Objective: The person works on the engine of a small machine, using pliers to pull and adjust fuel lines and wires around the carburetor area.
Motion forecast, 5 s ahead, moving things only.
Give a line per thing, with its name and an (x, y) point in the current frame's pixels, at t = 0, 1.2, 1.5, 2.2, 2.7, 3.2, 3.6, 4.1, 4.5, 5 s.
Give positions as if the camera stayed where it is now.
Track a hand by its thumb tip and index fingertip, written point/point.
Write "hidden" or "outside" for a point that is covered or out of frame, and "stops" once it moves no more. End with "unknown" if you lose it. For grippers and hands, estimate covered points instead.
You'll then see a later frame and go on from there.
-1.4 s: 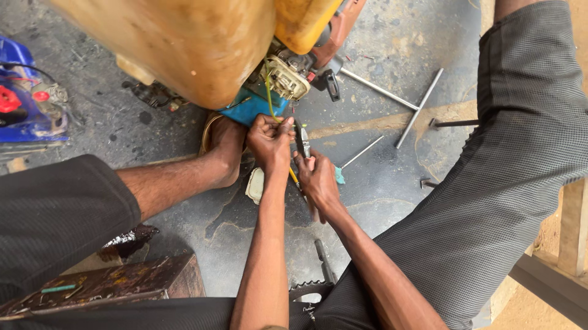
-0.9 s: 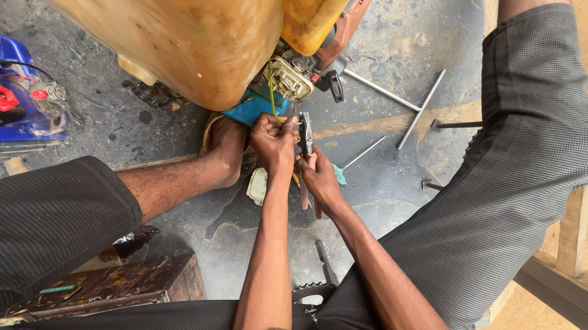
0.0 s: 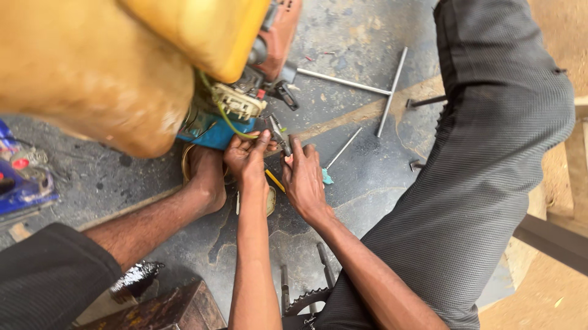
pink-handled pliers: (286, 151) (286, 163) (284, 168) (320, 160) (296, 177) (295, 169) (295, 168) (296, 165) (297, 163) (291, 171)
green fuel line: (226, 119) (220, 112) (220, 113) (226, 117) (240, 122) (247, 119) (244, 118) (239, 119) (241, 118) (233, 121)
right hand: (287, 164)/(292, 136) (273, 179)/(285, 170) (278, 167)/(277, 170) (318, 192)/(307, 166) (303, 203)/(285, 185) (299, 183)/(292, 180) (298, 182)/(295, 183) (283, 185)/(296, 186) (287, 178)/(290, 184) (285, 180)/(283, 173)

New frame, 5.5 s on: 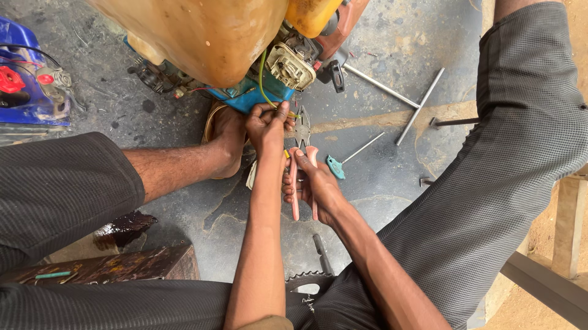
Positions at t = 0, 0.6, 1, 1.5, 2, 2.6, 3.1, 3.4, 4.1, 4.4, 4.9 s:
pink-handled pliers: (304, 158) (310, 168) (309, 168) (307, 166) (307, 167) (297, 173) (297, 172) (302, 172) (306, 167) (306, 168) (302, 170)
green fuel line: (261, 84) (264, 74) (268, 74) (268, 79) (269, 78) stops
right hand: (298, 152)/(288, 166) (306, 174)/(299, 167) (303, 172)/(296, 169) (302, 173)/(296, 170) (303, 175)/(297, 170) (279, 185)/(285, 190) (290, 180)/(284, 179) (295, 181)/(291, 178) (302, 179)/(304, 175) (298, 175)/(305, 176) (289, 184)/(294, 191)

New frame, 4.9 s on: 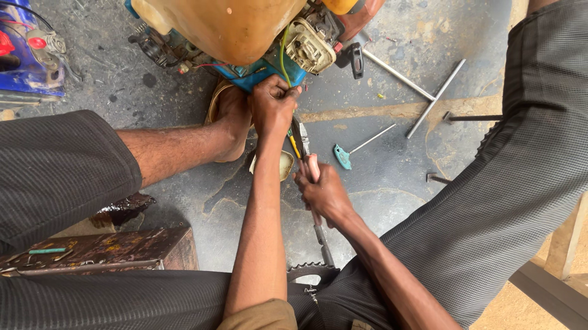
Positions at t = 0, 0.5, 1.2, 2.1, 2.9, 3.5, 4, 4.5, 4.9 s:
pink-handled pliers: (309, 161) (302, 166) (298, 160) (298, 156) (300, 156) (318, 142) (309, 147) stops
green fuel line: (283, 64) (277, 68) (277, 65) (269, 53) (271, 52) (275, 52) (278, 51) (273, 44) (272, 45)
left hand: (299, 87)/(291, 95) (296, 85)/(290, 92) (298, 84)/(296, 88) (292, 79)/(290, 85) (295, 79)/(292, 87) (297, 78)/(293, 84) (307, 85)/(303, 86) stops
right hand: (295, 175)/(299, 182) (297, 169)/(286, 167) (294, 160)/(282, 156) (298, 153)/(282, 152) (283, 159)/(281, 163) (315, 151)/(327, 132) (312, 111)/(311, 97) (322, 108)/(313, 89) (314, 100)/(313, 87)

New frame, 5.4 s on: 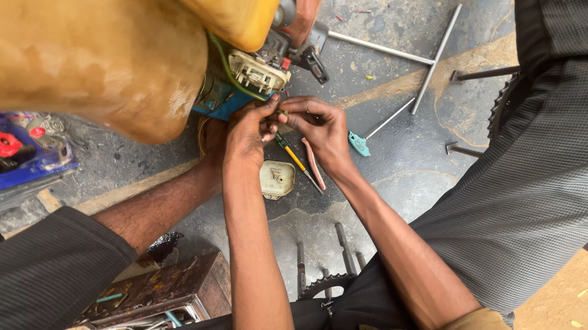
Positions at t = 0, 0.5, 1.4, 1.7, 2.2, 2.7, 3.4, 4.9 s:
green fuel line: (231, 77) (253, 72) (229, 47) (227, 45) (225, 44) (236, 66) (258, 71) (275, 71)
left hand: (275, 100)/(276, 101) (262, 95)/(266, 83) (247, 98)/(246, 79) (246, 96)/(241, 76) (244, 96)/(237, 76) (234, 106)/(231, 88) (246, 102)/(243, 87) (246, 74)/(239, 53)
right hand: (283, 119)/(281, 107) (298, 94)/(302, 82) (279, 92)/(281, 84) (281, 93)/(284, 84) (281, 91)/(284, 81) (281, 102)/(283, 90) (280, 84)/(275, 73) (283, 84)/(280, 68)

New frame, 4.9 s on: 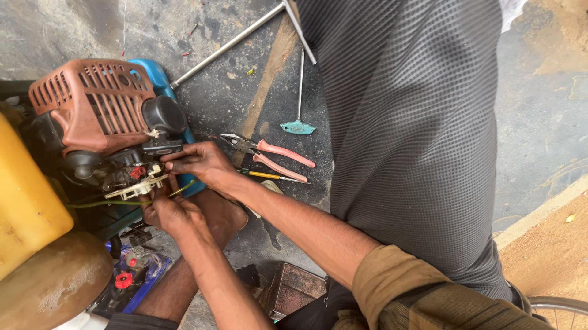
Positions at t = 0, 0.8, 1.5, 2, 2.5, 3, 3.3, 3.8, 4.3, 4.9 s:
left hand: (158, 180)/(143, 175) (150, 176)/(149, 169) (154, 174)/(145, 167) (154, 175)/(149, 168) (161, 175)/(150, 168) (150, 198)/(146, 178) (122, 194)/(137, 170) (118, 187)/(128, 168) stops

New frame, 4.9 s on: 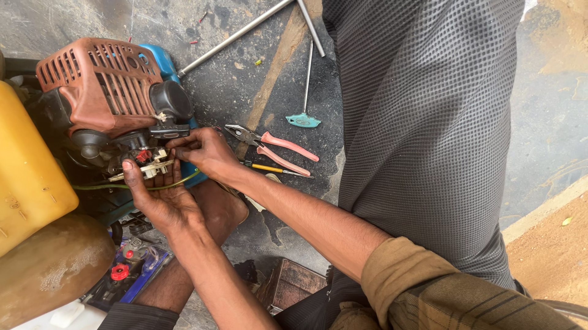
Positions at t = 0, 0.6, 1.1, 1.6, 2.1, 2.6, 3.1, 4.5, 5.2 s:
pink-handled pliers: (269, 146) (269, 146) (269, 146) (269, 146) (270, 152) (251, 148) (220, 195) (221, 189) (221, 186)
left hand: (123, 170)/(138, 152) (126, 170)/(143, 153) (125, 172)/(137, 153) (128, 168)/(132, 160) (128, 171)/(135, 162) (124, 173)/(129, 163) stops
right hand: (176, 155)/(170, 147) (175, 153)/(169, 141) (173, 154)/(166, 145) (176, 153)/(172, 144) (263, 167)/(248, 138) (245, 170)/(257, 145) (221, 195)/(209, 188) (230, 200)/(214, 185) (208, 196)/(207, 188)

